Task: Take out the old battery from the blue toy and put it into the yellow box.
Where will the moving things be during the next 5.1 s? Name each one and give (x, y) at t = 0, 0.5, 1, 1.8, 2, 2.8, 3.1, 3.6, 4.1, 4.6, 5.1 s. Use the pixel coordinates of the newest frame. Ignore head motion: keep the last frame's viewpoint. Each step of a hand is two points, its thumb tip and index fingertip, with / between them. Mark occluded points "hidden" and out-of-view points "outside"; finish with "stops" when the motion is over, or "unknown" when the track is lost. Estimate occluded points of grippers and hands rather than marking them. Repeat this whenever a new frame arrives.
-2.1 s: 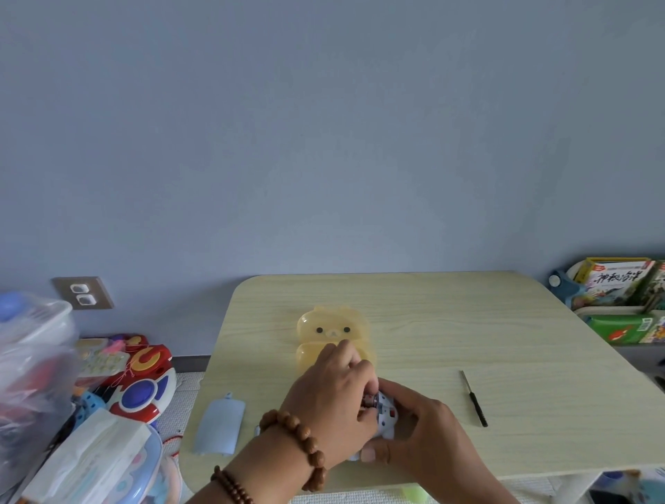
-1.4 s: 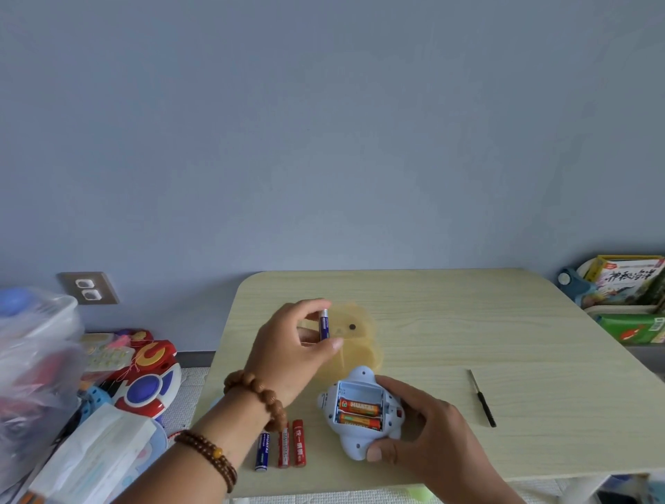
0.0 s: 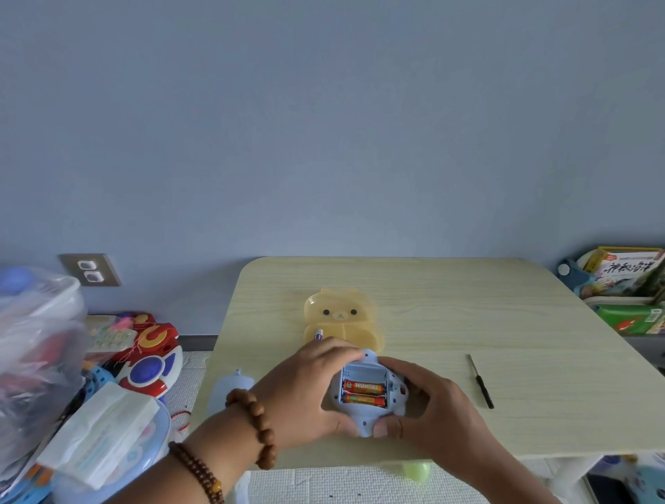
light blue plastic toy: (368, 393) (364, 390) (363, 385) (366, 397) (365, 396) (358, 394) (357, 392) (380, 384) (386, 386) (387, 386) (384, 392)
orange battery: (365, 387) (377, 394) (375, 397) (386, 337) (378, 331) (328, 339) stops
left hand: (363, 426)/(369, 342) (369, 428)/(374, 352) (364, 427)/(373, 356) (359, 431)/(365, 355) (357, 429)/(366, 354) (351, 421)/(363, 351) (351, 421)/(357, 347) (396, 392)/(377, 352) (396, 394)/(376, 356) (404, 392)/(369, 358) (387, 395)/(377, 388)
right hand: (377, 443)/(377, 369) (351, 387)/(377, 392) (349, 386)/(373, 358) (370, 347)/(374, 319) (370, 360)/(372, 312) (328, 339)/(328, 304) (367, 433)/(361, 356) (381, 435)/(375, 369) (383, 428)/(378, 364) (382, 427)/(376, 362) (378, 434)/(380, 363)

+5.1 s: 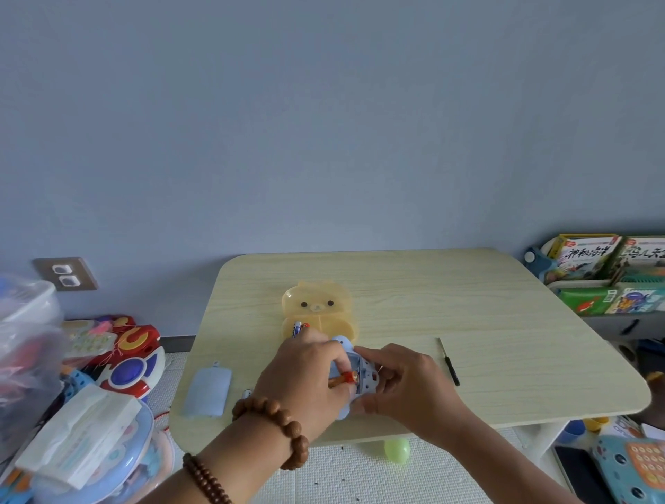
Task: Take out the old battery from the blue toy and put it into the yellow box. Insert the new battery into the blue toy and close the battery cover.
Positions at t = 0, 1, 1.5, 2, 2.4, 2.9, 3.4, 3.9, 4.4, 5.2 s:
light blue plastic toy: (355, 374) (337, 373) (339, 373) (338, 373) (337, 374) (343, 381) (348, 385) (351, 384) (351, 381) (345, 378)
orange battery: (342, 379) (315, 331) stops
blue battery: (247, 394) (247, 394) (247, 394) (244, 402) (272, 358) (336, 343) (350, 362) (356, 364) (347, 358) (329, 362)
left hand: (357, 376)/(348, 370) (324, 340)/(324, 304) (273, 382)/(276, 334) (260, 423)/(271, 371) (284, 373)/(293, 352) (342, 356)/(352, 342) (331, 366)/(360, 357) (327, 368)/(363, 357) (351, 364)/(361, 339) (334, 396)/(343, 340)
right hand: (349, 413)/(352, 348) (350, 411)/(349, 349) (351, 409)/(349, 350) (348, 413)/(348, 354) (350, 412)/(348, 352) (348, 415)/(349, 351) (349, 407)/(348, 357) (354, 406)/(355, 370) (354, 409)/(351, 355) (353, 359)/(349, 351)

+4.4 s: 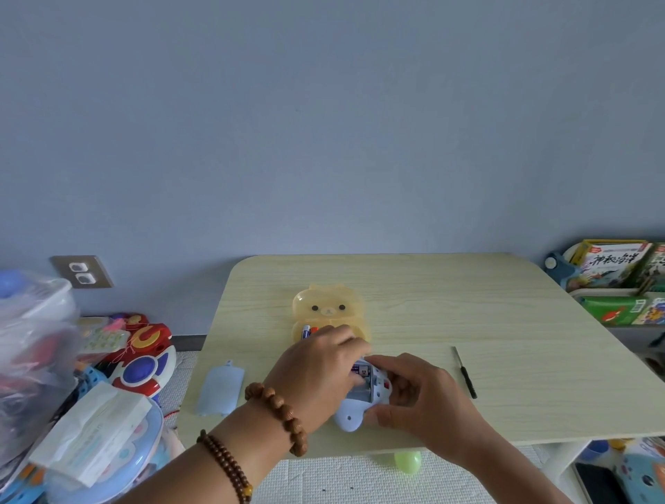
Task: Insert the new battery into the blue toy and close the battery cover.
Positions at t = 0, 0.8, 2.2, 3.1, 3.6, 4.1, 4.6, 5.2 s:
red battery: hidden hidden (283, 363) (356, 384) (358, 383) (354, 383) stops
red battery: (289, 417) (289, 417) (289, 417) (289, 417) (289, 417) (289, 417) (289, 417) (306, 369)
left hand: (363, 372)/(373, 347) (344, 405)/(355, 347) (305, 377)/(303, 363) (355, 383)/(355, 370) (355, 373)/(345, 350) (346, 378)/(332, 357) (330, 429)/(311, 356) (301, 371)/(310, 355)
right hand: (366, 420)/(363, 363) (365, 367)/(361, 359) (360, 418)/(364, 360) (361, 418)/(362, 360) (362, 415)/(364, 360) (360, 412)/(360, 360) (360, 415)/(360, 362) (362, 419)/(360, 365)

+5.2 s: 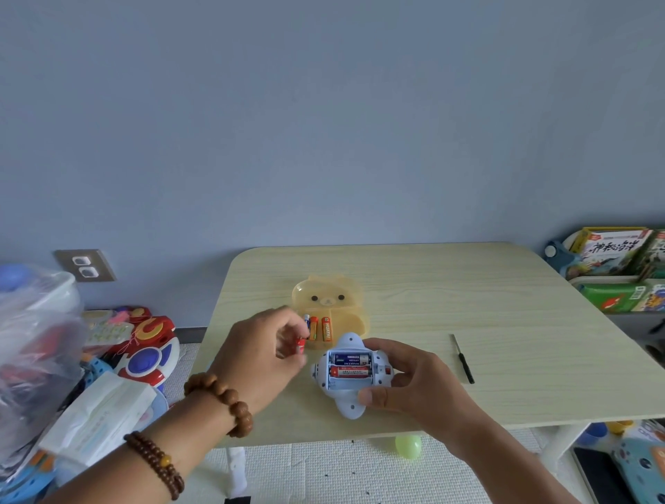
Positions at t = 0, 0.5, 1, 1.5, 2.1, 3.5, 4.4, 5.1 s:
light blue plastic toy: (352, 374) (358, 374) (364, 375) (366, 376) (353, 376) (352, 378) (361, 378) (360, 383)
light blue battery cover: (221, 370) (221, 370) (221, 370) (221, 370) (221, 370) (229, 368) (342, 355) (352, 369)
red battery: (350, 371) hidden hidden hidden (349, 373) (350, 374) (364, 372) hidden
red battery: (300, 344) (342, 369) (353, 377) (364, 384) (344, 382) (344, 383) (358, 380) hidden
left hand: (301, 357)/(309, 341) (359, 383)/(366, 366) (367, 378)/(374, 375) (361, 384)/(371, 361) (356, 403)/(353, 336) (257, 360)/(201, 340) (356, 383)/(355, 322) (352, 399)/(363, 337)
right hand: (360, 401)/(358, 350) (357, 399)/(358, 346) (356, 398)/(356, 347) (358, 401)/(358, 347) (367, 376)/(361, 343) (359, 401)/(361, 344) (356, 399)/(360, 342) (369, 362)/(357, 348)

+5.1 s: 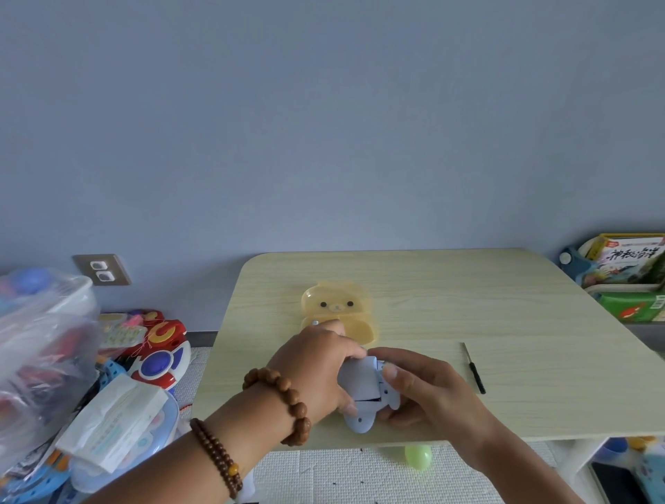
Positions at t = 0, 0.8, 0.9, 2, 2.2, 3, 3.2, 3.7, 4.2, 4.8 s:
light blue plastic toy: (369, 392) (367, 391) (366, 391) (356, 389) (354, 389) (354, 388) (355, 389) (359, 389) stops
light blue battery cover: (361, 378) (361, 383) (360, 383) (346, 380) (344, 380) (343, 380) (344, 380) stops
small black screwdriver: (474, 369) (474, 369) (474, 369) (474, 369) (449, 368) (398, 365) (399, 363) (387, 367) (378, 371) (388, 359)
left hand: (361, 407)/(372, 344) (364, 410)/(369, 351) (363, 410)/(369, 352) (357, 404)/(361, 347) (356, 402)/(359, 345) (357, 401)/(357, 349) (359, 401)/(357, 349) (362, 403)/(362, 349) stops
right hand: (378, 370)/(366, 356) (386, 368)/(370, 354) (384, 369)/(370, 352) (450, 381)/(475, 369) (460, 383)/(459, 385) (411, 363)/(407, 368) (414, 360)/(410, 364) (390, 345)/(393, 360) (374, 348)/(356, 327) (381, 355)/(357, 308)

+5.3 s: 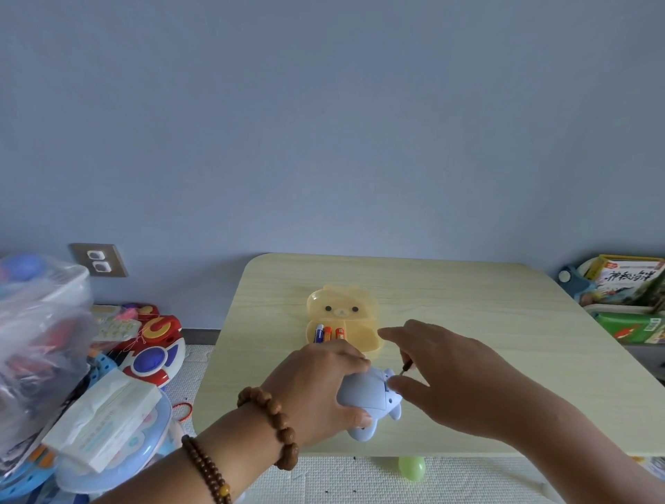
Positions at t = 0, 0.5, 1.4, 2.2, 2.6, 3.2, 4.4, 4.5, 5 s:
light blue plastic toy: (369, 399) (371, 398) (370, 401) (369, 398) (369, 398) (359, 399) (245, 349) (245, 349) (276, 348)
small black screwdriver: (406, 367) (394, 380) (396, 381) (442, 349) (445, 358) (453, 378) (453, 378) (453, 378) hidden
left hand: (374, 411)/(374, 355) (375, 411)/(374, 354) (373, 413)/(375, 357) (376, 413)/(373, 352) (374, 414)/(371, 351) (378, 405)/(372, 348) (239, 362)/(240, 315) (242, 362)/(241, 315) (306, 353)/(307, 327)
right hand: (387, 364)/(370, 322) (381, 351)/(368, 325) (388, 354)/(369, 333) (447, 354)/(442, 359) (442, 363)/(442, 365) (377, 419)/(371, 381) (258, 368)/(266, 327) (258, 369)/(266, 320) (352, 309)/(357, 287)

